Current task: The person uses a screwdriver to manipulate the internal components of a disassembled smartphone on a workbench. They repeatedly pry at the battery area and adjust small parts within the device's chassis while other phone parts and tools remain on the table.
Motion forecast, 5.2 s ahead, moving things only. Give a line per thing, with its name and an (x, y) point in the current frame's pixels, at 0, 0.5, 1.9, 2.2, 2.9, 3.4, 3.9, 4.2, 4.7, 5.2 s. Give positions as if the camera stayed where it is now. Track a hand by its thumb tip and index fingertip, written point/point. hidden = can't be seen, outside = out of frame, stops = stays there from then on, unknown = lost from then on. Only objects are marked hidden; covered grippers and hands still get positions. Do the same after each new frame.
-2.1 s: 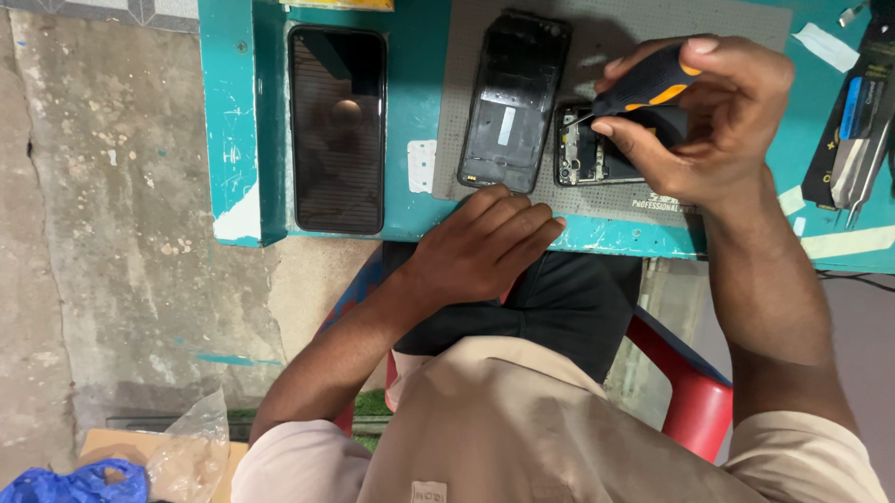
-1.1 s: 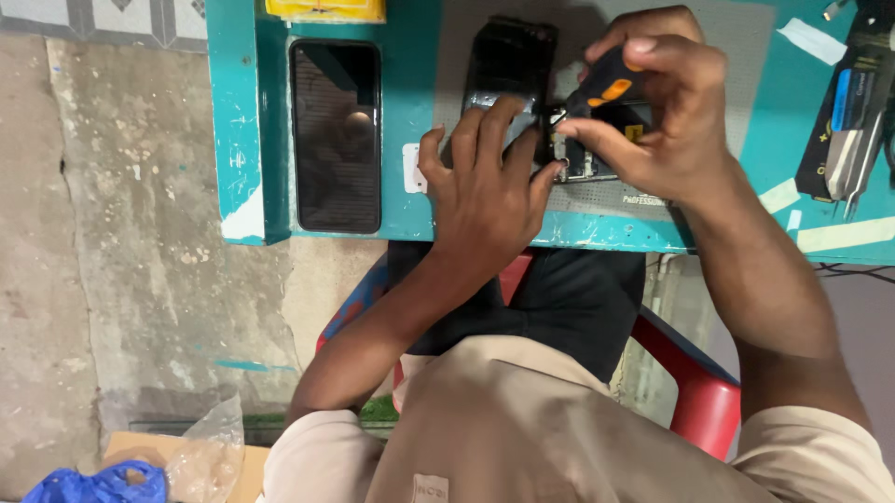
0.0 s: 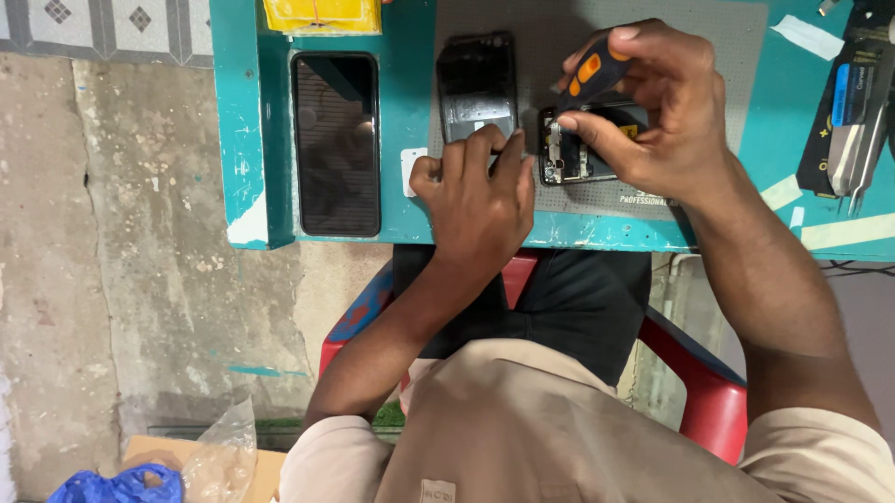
black and orange screwdriver: (590, 75) (588, 81) (590, 67) (595, 63) (629, 36) (642, 35) (655, 20) (728, 13) (754, 20) (754, 22)
black phone back cover: (478, 112) (436, 98) stops
left hand: (528, 163)/(517, 135) (471, 150)/(469, 125) (534, 187)/(515, 116) (534, 190)/(517, 114) (518, 149)/(510, 96) (549, 133)/(532, 107) (485, 112)/(483, 102) (407, 105)/(406, 95) (394, 124)/(413, 106) (431, 112)/(421, 110)
right hand: (566, 122)/(622, 44) (564, 119)/(609, 47) (566, 115)/(614, 36) (575, 109)/(631, 35) (608, 75)/outside (613, 72)/outside (638, 70)/outside (690, 55)/outside (716, 60)/(798, 11) (728, 70)/(787, 27)

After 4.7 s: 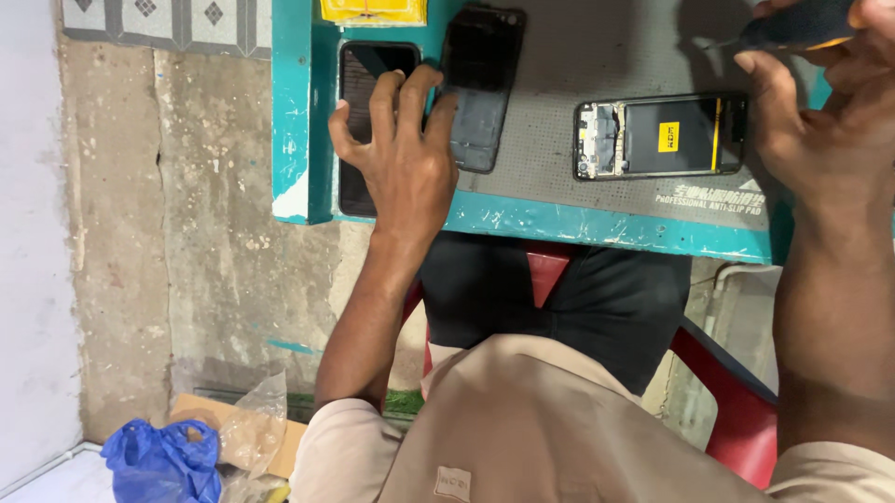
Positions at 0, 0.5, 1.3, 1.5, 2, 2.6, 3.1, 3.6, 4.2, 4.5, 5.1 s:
black and orange screwdriver: (793, 25) (797, 28) (732, 102) (721, 117) (691, 104) (661, 117) (607, 126) (596, 139) (576, 154) (582, 161) (603, 147)
left hand: (427, 118)/(447, 102) (463, 108)/(454, 106) (584, 183)/(558, 98) (583, 179)/(549, 93) (581, 174)/(546, 95) (582, 176)/(547, 96) (572, 183)/(549, 102) (573, 198)/(552, 118) (576, 198)/(555, 123) (579, 199)/(558, 128) (577, 198)/(558, 117)
right hand: (754, 66)/(837, 15) (768, 76)/(830, 32) (667, 136)/(811, 90) (663, 135)/(804, 111) (637, 131)/(771, 101) (615, 135)/(725, 109) (579, 143)/(627, 115) (569, 151)/(614, 113) (577, 155)/(591, 127) (591, 162)/(604, 142) (602, 153)/(621, 119)

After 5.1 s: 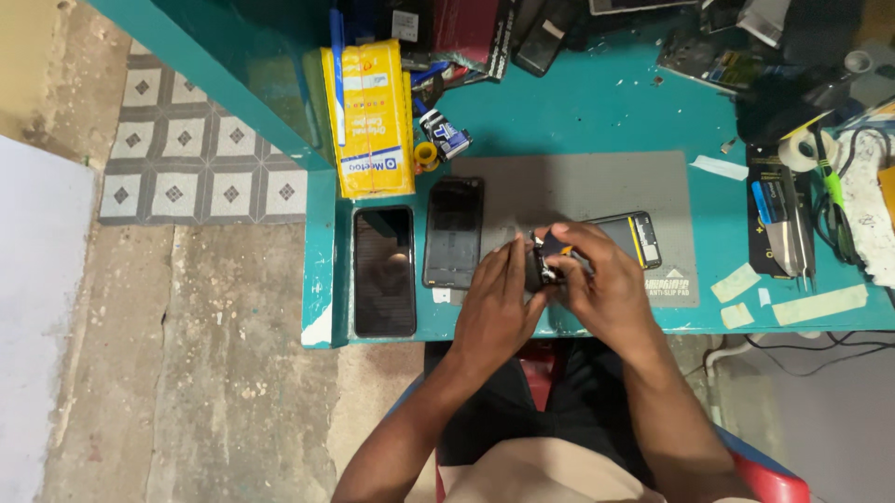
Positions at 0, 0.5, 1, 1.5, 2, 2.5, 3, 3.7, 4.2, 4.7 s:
black and orange screwdriver: (557, 247) (555, 241) (551, 233) (556, 216) (556, 208) (553, 215) (558, 210) (557, 212) (549, 235) (551, 242)
right hand: (557, 253)/(563, 226) (536, 251)/(567, 216) (556, 245)/(558, 225) (550, 241)/(573, 198) (543, 235)/(567, 183) (537, 237)/(557, 193) (533, 237)/(568, 191) (546, 244)/(573, 198) (544, 255)/(562, 210) (539, 265)/(557, 219)

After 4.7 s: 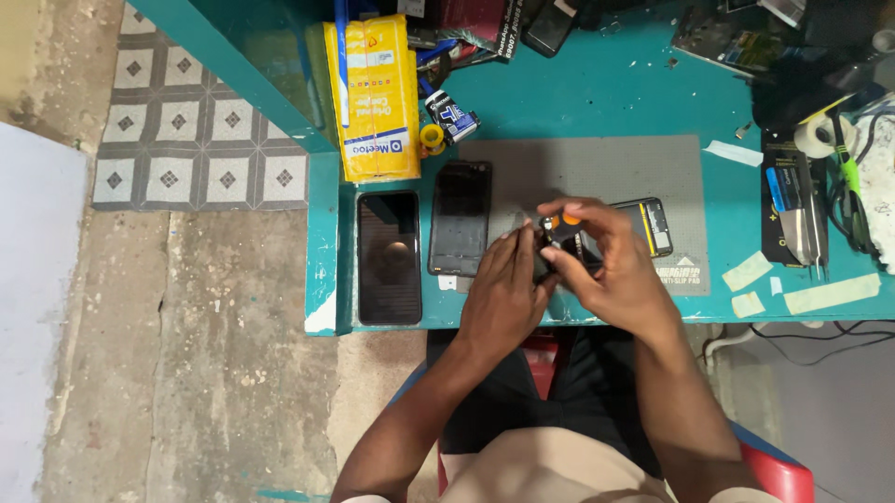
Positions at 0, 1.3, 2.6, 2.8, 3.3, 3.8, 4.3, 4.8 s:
black and orange screwdriver: (564, 228) (566, 220) (576, 194) (576, 193) (572, 195) (575, 191) (580, 188) (604, 183)
left hand: (557, 279)/(526, 223) (558, 281)/(526, 223) (557, 273)/(540, 239) (559, 272)/(540, 238) (558, 273)/(539, 236) (557, 271)/(539, 235) (557, 269)/(539, 229) (558, 260)/(542, 221)
right hand: (550, 251)/(570, 204) (563, 239)/(579, 196) (555, 221)/(592, 166) (568, 221)/(587, 170) (559, 218)/(586, 173) (543, 218)/(586, 171) (558, 217)/(598, 170) (571, 208)/(631, 157)

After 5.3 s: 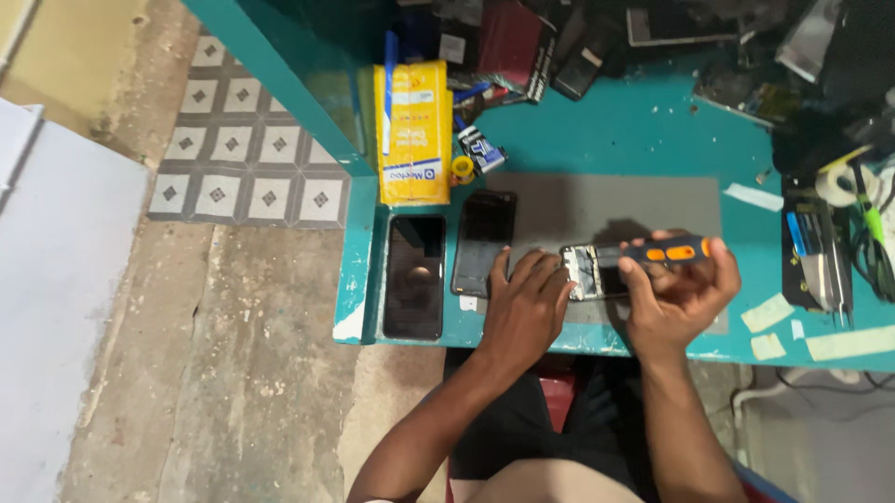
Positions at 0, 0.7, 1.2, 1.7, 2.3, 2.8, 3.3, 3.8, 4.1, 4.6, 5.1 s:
black and orange screwdriver: (663, 253) (645, 269) (648, 262) (649, 260) (646, 266) (645, 268) (632, 278) (635, 269) (633, 274) (633, 279) (645, 277)
left hand: (570, 290)/(565, 272) (560, 288)/(560, 273) (571, 274)/(556, 259) (571, 274)/(556, 256) (573, 277)/(558, 258) (572, 281)/(556, 261) (567, 286)/(553, 268) (557, 272)/(545, 264) (548, 275)/(539, 272) (548, 280)/(539, 280) (521, 279)/(520, 271)
right hand: (625, 262)/(705, 244) (611, 277)/(687, 260) (613, 271)/(688, 257) (612, 269)/(687, 256) (612, 274)/(685, 260) (608, 275)/(681, 262) (607, 284)/(668, 260) (608, 278)/(671, 259) (606, 283)/(669, 262) (605, 288)/(666, 267) (613, 283)/(681, 263)

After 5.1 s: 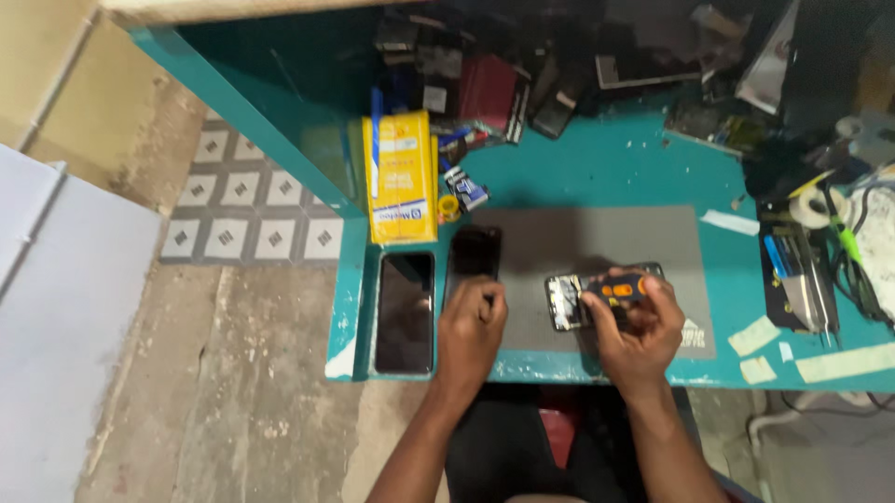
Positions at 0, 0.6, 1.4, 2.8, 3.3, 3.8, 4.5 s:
black and orange screwdriver: (617, 289) (622, 281) (626, 270) (628, 267) (601, 231) (594, 237) (592, 236)
left hand: (499, 295)/(496, 288) (471, 279)/(467, 258) (537, 311)/(537, 295) (550, 348)/(556, 317) stops
right hand: (588, 296)/(648, 275) (587, 290)/(651, 277) (592, 292)/(663, 259) (595, 283)/(663, 256) (577, 251)/(624, 216) (571, 256)/(613, 220) (569, 254)/(611, 215)

